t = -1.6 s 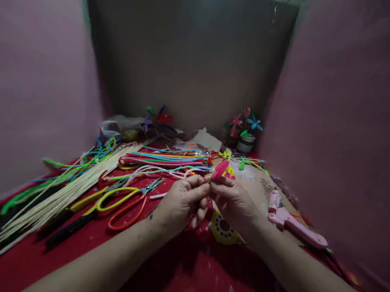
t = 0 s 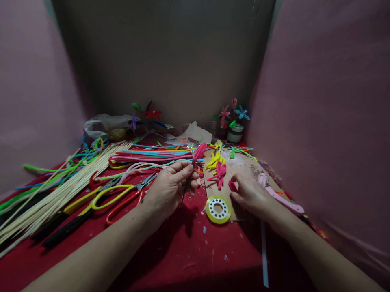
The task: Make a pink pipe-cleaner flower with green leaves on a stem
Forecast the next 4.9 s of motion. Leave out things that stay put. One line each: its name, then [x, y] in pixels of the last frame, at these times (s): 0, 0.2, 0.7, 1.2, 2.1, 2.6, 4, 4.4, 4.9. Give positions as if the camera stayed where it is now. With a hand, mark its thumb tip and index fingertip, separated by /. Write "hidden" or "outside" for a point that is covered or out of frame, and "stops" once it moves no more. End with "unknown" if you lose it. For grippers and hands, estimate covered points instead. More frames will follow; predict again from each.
stem with pink pipe-cleaner petal: [197, 155] [196, 156] [193, 154] [195, 156] [206, 162] [202, 160] [186, 146] [182, 147] [186, 150]
pink pipe-cleaner petal: [233, 186] [234, 186] [226, 174] [216, 163] [207, 171] [212, 168] [195, 150] [189, 150] [192, 153]
pink hot glue gun: [277, 197] [277, 197] [277, 197] [277, 197] [277, 197] [277, 197] [249, 157] [226, 168] [226, 170]
left hand: [195, 169]/[194, 167] [192, 169]/[191, 168] [192, 168]/[191, 166] [194, 169]/[195, 167] [200, 174]/[202, 176] [198, 171]/[199, 174] [184, 157]/[184, 162] [181, 156]/[181, 160] [184, 159]/[185, 163]
right hand: [234, 191]/[231, 185] [239, 193]/[231, 183] [226, 174]/[223, 164] [211, 169]/[214, 161] [215, 173]/[215, 169] [217, 174]/[215, 165] [243, 165]/[236, 164] [216, 175]/[216, 183] [218, 176]/[216, 184]

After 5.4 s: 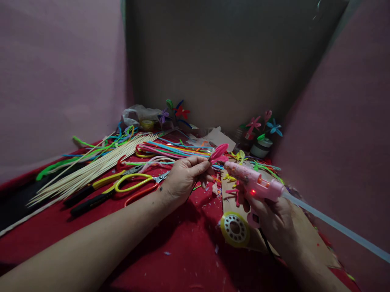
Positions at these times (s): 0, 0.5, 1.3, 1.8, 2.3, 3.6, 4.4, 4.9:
stem with pink pipe-cleaner petal: [216, 154] [217, 154] [217, 155] [217, 155] [216, 154] [224, 157] [230, 158] [230, 159]
pink pipe-cleaner petal: [222, 159] [222, 159] [222, 160] [222, 160] [222, 159] [236, 163] [253, 168] [241, 169]
pink hot glue gun: [256, 187] [256, 187] [256, 188] [255, 188] [260, 187] [305, 229] stops
left hand: [211, 163]/[211, 167] [211, 165]/[211, 167] [212, 164]/[211, 168] [212, 164]/[212, 167] [212, 163]/[212, 168] [220, 169]/[220, 175] [223, 173]/[224, 175] [222, 175]/[223, 175]
right hand: [246, 190]/[236, 171] [248, 192]/[240, 195] [248, 196]/[239, 195] [247, 196]/[237, 189] [250, 195]/[241, 176] [244, 195]/[235, 188] [233, 174]/[233, 174] [223, 176]/[221, 176]

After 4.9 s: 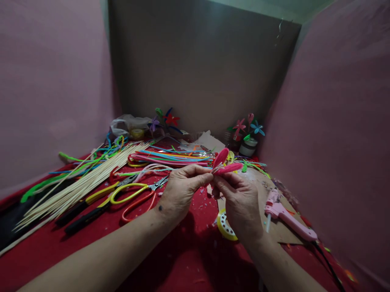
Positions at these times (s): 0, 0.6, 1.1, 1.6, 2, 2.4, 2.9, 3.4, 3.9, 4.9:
stem with pink pipe-cleaner petal: [219, 161] [217, 162] [214, 166] [213, 170] [213, 165] [219, 169] [223, 172] [220, 166] [201, 151] [218, 171]
pink pipe-cleaner petal: [229, 169] [229, 169] [228, 169] [228, 171] [230, 167] [233, 169] [232, 167] [229, 165] [210, 149] [230, 173]
left hand: [213, 176]/[214, 176] [214, 177]/[212, 177] [215, 183]/[209, 176] [216, 189]/[209, 186] [218, 183]/[212, 188] [221, 182]/[213, 188] [220, 184]/[215, 192] [215, 182]/[218, 184] [209, 168]/[204, 167] [220, 187]/[219, 191]
right hand: [214, 177]/[213, 177] [215, 177]/[213, 176] [217, 181]/[215, 183] [217, 185]/[218, 188] [218, 182]/[219, 185] [216, 183]/[213, 184] [215, 181]/[210, 176] [212, 180]/[204, 182] [241, 175]/[233, 176] [223, 190]/[219, 186]

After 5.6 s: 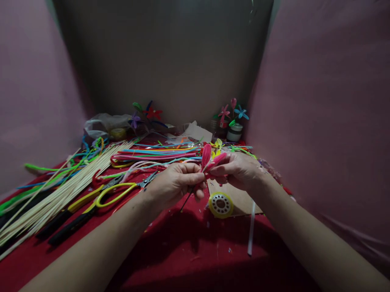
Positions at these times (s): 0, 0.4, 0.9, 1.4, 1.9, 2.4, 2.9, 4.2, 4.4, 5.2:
stem with pink pipe-cleaner petal: [205, 158] [200, 152] [197, 149] [179, 140] [182, 143] [185, 145] [186, 146] [181, 141] [181, 140] [192, 149]
pink pipe-cleaner petal: [218, 160] [212, 150] [209, 148] [189, 136] [191, 140] [194, 141] [196, 142] [191, 138] [193, 137] [203, 143]
pink pipe-cleaner petal: [213, 168] [215, 165] [213, 157] [194, 144] [194, 147] [196, 149] [197, 150] [195, 148] [197, 148] [211, 156]
pink hot glue gun: [264, 186] [264, 186] [266, 182] [236, 147] [223, 159] [222, 160] [218, 160] [252, 174] [254, 175] [259, 187]
left hand: [207, 176]/[203, 183] [203, 169]/[201, 174] [202, 167]/[200, 173] [188, 154]/[187, 158] [189, 156]/[189, 161] [191, 158]/[189, 162] [192, 159]/[190, 163] [189, 154]/[188, 159] [191, 154]/[191, 159] [200, 165]/[200, 167]
right hand: [212, 173]/[208, 171] [266, 180]/[261, 173] [272, 191]/[264, 176] [237, 156]/[231, 159] [224, 169]/[223, 175] [224, 170]/[227, 179] [222, 168]/[213, 158] unknown

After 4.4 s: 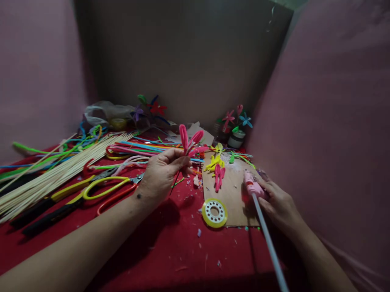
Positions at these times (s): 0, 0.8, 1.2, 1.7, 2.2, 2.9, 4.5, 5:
stem with pink pipe-cleaner petal: [184, 140] [194, 152] [192, 150] [194, 154] [196, 158] [197, 164] [188, 151] [188, 153]
pink pipe-cleaner petal: [196, 139] [206, 147] [204, 146] [205, 149] [205, 153] [207, 155] [194, 143] [196, 147]
pink pipe-cleaner petal: [199, 151] [212, 161] [221, 158] [211, 159] [211, 162] [215, 162] [201, 149] [202, 152]
pink pipe-cleaner petal: [217, 175] hidden hidden hidden hidden hidden [218, 178] [215, 163]
pink hot glue gun: [253, 187] [265, 202] stops
left hand: [193, 157]/[191, 161] [200, 169]/[200, 171] [201, 168]/[202, 168] [200, 172]/[195, 173] [203, 176]/[194, 178] [205, 183]/[207, 179] [196, 165]/[194, 171] [197, 166]/[197, 170]
right hand: [255, 194]/[251, 183] [204, 168]/[203, 171] [208, 167]/[208, 171] [200, 171]/[197, 171] [199, 173]/[199, 172] [201, 178]/[203, 178] [217, 167]/[219, 170] [226, 162]/[227, 157]

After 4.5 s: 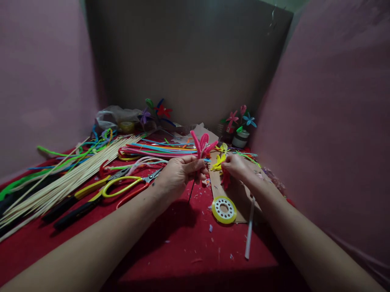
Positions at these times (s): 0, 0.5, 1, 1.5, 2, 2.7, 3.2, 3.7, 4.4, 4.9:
stem with pink pipe-cleaner petal: [199, 149] [198, 152] [202, 154] [205, 157] [205, 157] [212, 161] [211, 160] [204, 156] [187, 146] [186, 146]
pink pipe-cleaner petal: [204, 142] [205, 146] [210, 149] [216, 153] [215, 152] [225, 160] [222, 158] [215, 152] [195, 141] [194, 143]
pink pipe-cleaner petal: [210, 148] [211, 150] [216, 154] [219, 156] [219, 155] [228, 166] [226, 163] [219, 156] [200, 142] [199, 144]
pink pipe-cleaner petal: [225, 176] [224, 161] [219, 167] [221, 172] [220, 171] [226, 172] [224, 172] [221, 166] [205, 151] [202, 151]
pink hot glue gun: [274, 194] [274, 194] [274, 194] [274, 194] [274, 194] [274, 194] [274, 194] [274, 194] [269, 152] [226, 173]
left hand: [207, 162]/[205, 168] [207, 164]/[206, 167] [210, 167]/[207, 171] [208, 168]/[208, 175] [210, 168]/[210, 176] [217, 176]/[219, 183] [216, 173]/[216, 182] [211, 168]/[210, 176] [195, 153]/[197, 162] [194, 154]/[196, 161]
right hand: [223, 165]/[225, 168] [234, 159]/[234, 155] [225, 165]/[226, 165] [228, 172]/[228, 168] [225, 174]/[226, 166] [223, 180]/[222, 173] [223, 179]/[219, 175] [269, 197]/[263, 181] [261, 162]/[255, 161] [221, 181]/[217, 183]

